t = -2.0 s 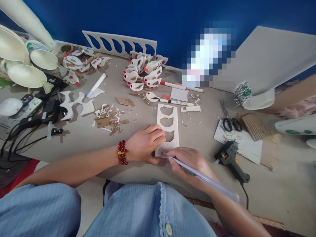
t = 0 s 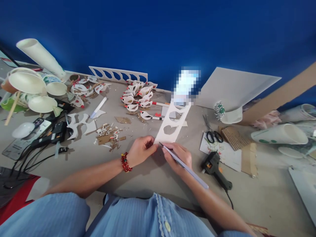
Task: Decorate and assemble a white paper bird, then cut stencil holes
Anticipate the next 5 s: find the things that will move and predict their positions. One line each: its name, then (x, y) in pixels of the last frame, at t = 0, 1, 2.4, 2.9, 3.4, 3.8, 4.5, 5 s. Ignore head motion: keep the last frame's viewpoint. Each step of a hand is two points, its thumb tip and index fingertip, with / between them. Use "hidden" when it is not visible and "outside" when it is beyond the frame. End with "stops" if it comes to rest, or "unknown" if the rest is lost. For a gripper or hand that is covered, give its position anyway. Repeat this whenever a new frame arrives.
lavender craft knife: (184, 165) (184, 168) (185, 170) (183, 170) (181, 168) (184, 171) (182, 172) (181, 172)

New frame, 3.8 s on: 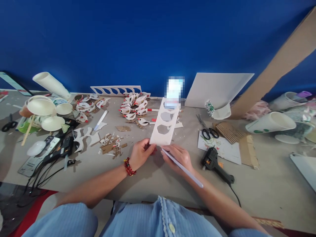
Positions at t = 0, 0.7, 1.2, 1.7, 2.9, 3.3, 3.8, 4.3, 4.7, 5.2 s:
white foam stencil strip with three holes: (165, 123) (166, 124) (166, 124) (165, 124) (163, 122) (158, 131) (147, 135) (145, 133) (144, 134) (143, 136)
lavender craft knife: (182, 167) (180, 169) (179, 169) (179, 167) (194, 155) (189, 154) (194, 161) (185, 164) stops
right hand: (165, 153)/(162, 151) (165, 154)/(160, 150) (163, 154)/(159, 150) (164, 153)/(160, 149) (175, 145)/(170, 143) (170, 152)/(166, 153) (175, 147)/(171, 144) (167, 150)/(164, 148) stops

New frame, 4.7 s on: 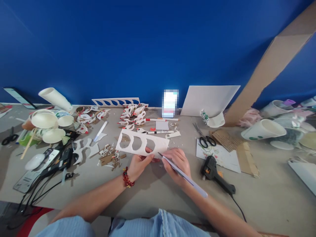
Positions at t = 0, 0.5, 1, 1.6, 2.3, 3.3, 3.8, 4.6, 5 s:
lavender craft knife: (183, 174) (182, 175) (182, 175) (179, 176) (179, 176) (178, 177) (177, 178) (181, 178) (181, 179)

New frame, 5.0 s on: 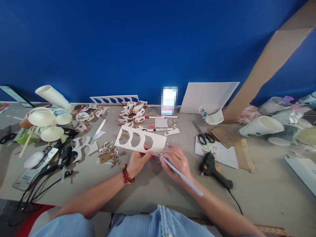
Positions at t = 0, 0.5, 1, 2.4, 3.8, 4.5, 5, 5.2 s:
white foam stencil strip with three holes: (141, 141) (141, 144) (140, 144) (141, 145) (144, 164) (145, 171) stops
lavender craft knife: (180, 174) (181, 170) (180, 170) (177, 171) (190, 173) (191, 168) (184, 168) (184, 169)
left hand: (154, 150)/(151, 152) (155, 153)/(152, 152) (154, 152)/(153, 152) (154, 152)/(153, 152) (145, 142)/(152, 152) (156, 157)/(154, 160) stops
right hand: (163, 159)/(161, 158) (164, 157)/(162, 155) (164, 156)/(162, 155) (162, 156)/(160, 156) (168, 161)/(168, 165) (168, 162)/(167, 165) (164, 161)/(162, 162) (164, 161)/(161, 161)

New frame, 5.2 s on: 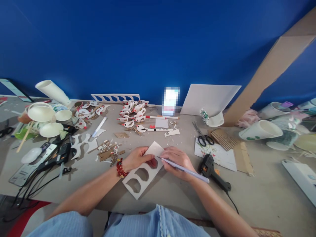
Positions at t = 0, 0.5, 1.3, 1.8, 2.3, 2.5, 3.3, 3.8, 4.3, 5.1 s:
lavender craft knife: (184, 169) (181, 170) (181, 169) (180, 170) (184, 171) (189, 173) (183, 170) (181, 170) (179, 171) (179, 174)

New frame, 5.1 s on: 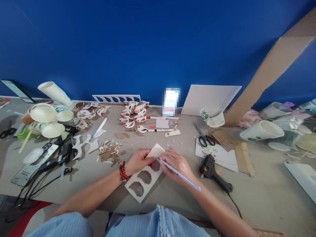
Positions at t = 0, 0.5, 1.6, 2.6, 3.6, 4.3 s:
lavender craft knife: (180, 174) (180, 177) (181, 172) (181, 172) (194, 170) (184, 172)
right hand: (162, 161)/(160, 164) (164, 162)/(162, 163) (163, 162)/(160, 164) (163, 164)/(162, 167) (171, 162)/(169, 162) (164, 163)/(161, 164)

